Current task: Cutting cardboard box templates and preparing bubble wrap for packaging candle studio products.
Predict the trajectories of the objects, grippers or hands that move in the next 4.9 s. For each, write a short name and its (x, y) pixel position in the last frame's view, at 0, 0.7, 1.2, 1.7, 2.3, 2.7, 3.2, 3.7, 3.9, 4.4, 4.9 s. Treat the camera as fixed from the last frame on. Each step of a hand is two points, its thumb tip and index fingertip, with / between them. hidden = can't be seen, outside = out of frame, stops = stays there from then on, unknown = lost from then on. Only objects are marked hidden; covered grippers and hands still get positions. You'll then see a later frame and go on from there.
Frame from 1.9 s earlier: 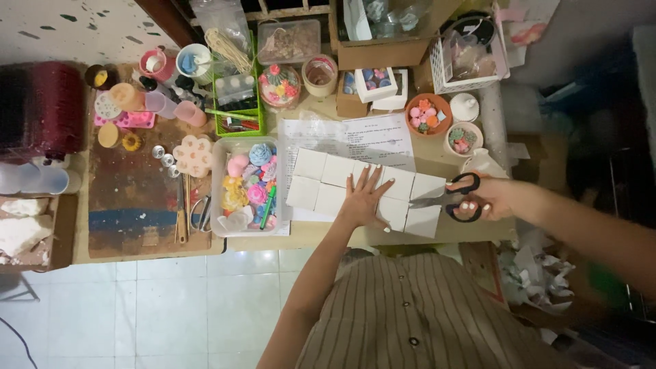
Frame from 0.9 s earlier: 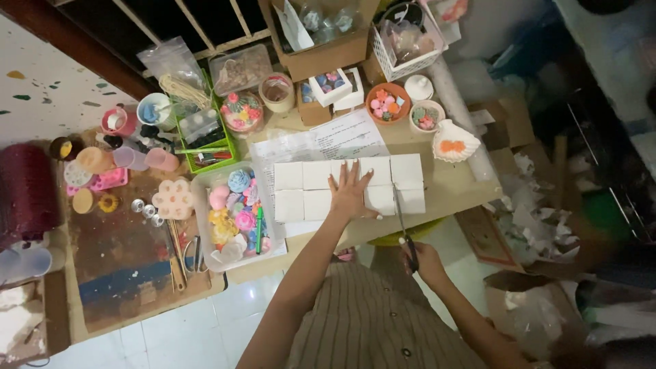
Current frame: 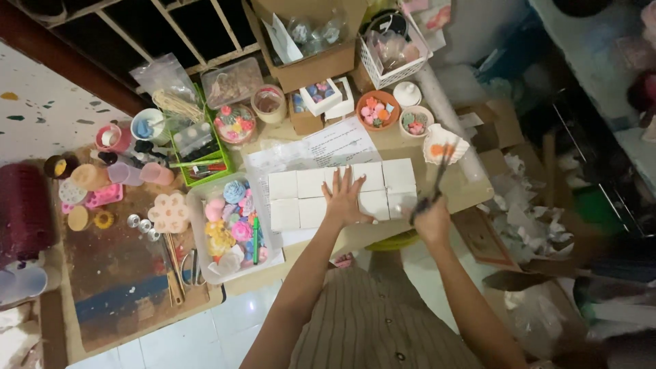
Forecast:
black-handled scissors: (436, 189) (396, 177) (401, 184) (403, 181) (449, 226) (455, 223) (454, 216) (450, 206) (450, 201) (431, 182) (423, 205)
left hand: (371, 227)/(362, 177) (379, 214)/(362, 170) (375, 213)/(371, 164) (376, 213)/(373, 164) (394, 188)/(395, 163) (394, 191)/(394, 161) (402, 186)/(383, 164) stops
right hand: (407, 206)/(428, 202) (392, 202)/(412, 189) (387, 205)/(415, 195) (396, 200)/(417, 191) (458, 241)/(459, 238) (463, 232)/(459, 249) (471, 213)/(451, 228) (466, 203)/(452, 210) (466, 199)/(454, 204) (438, 171)/(430, 168) (430, 204)/(430, 210)

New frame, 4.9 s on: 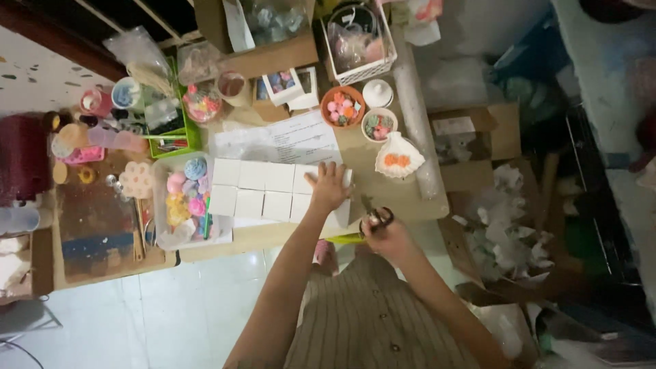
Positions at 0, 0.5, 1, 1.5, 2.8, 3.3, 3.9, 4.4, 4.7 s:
black-handled scissors: (373, 214) (372, 190) (324, 189) (325, 184) (338, 183) (320, 204) (370, 189) (392, 246) (378, 239)
left hand: (352, 193)/(342, 169) (352, 221)/(316, 196) (338, 243)/(309, 221) (339, 244)/(309, 222) (344, 240)/(314, 210) (337, 243)/(316, 212) (336, 248)/(330, 213) (337, 249)/(332, 212) (334, 261)/(333, 212)
right hand: (381, 215)/(378, 221) (372, 219)/(381, 207) (337, 214)/(341, 187) (336, 211)/(344, 185) (344, 209)/(353, 184) (339, 219)/(335, 185) (373, 209)/(379, 199) (388, 249)/(414, 264) (378, 245)/(402, 257)

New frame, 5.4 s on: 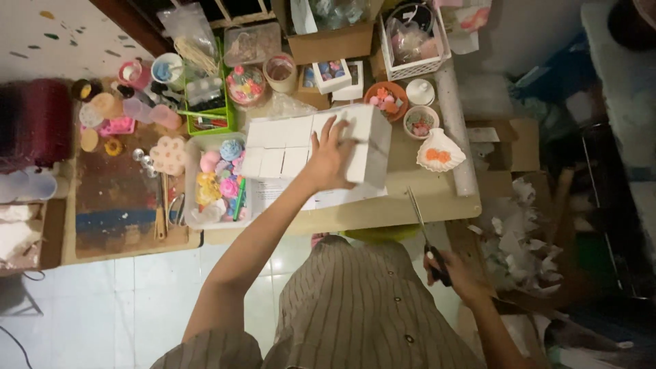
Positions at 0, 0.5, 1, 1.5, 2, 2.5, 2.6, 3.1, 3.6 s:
black-handled scissors: (427, 243) (365, 196) (357, 188) (444, 284) (415, 218) (248, 223) (209, 225) (142, 217) (141, 216)
block of joined white cardboard boxes: (313, 147) (303, 107) (305, 110) (313, 163) (322, 163) (329, 163) stops
left hand: (352, 188)/(355, 144) (339, 119)/(318, 82) (344, 125)/(325, 86) (365, 211)/(370, 167) (373, 200)/(372, 175) (241, 213)/(256, 206) (200, 214)/(212, 219) (162, 221)/(148, 219) (166, 222)/(165, 234)
right hand: (427, 256)/(427, 270) (363, 228)/(380, 217) (354, 211)/(372, 213) (444, 290)/(442, 304) (414, 226)/(411, 234) (255, 231)/(250, 218) (231, 234)/(224, 223) (270, 244)/(273, 233) (246, 250)/(248, 243)

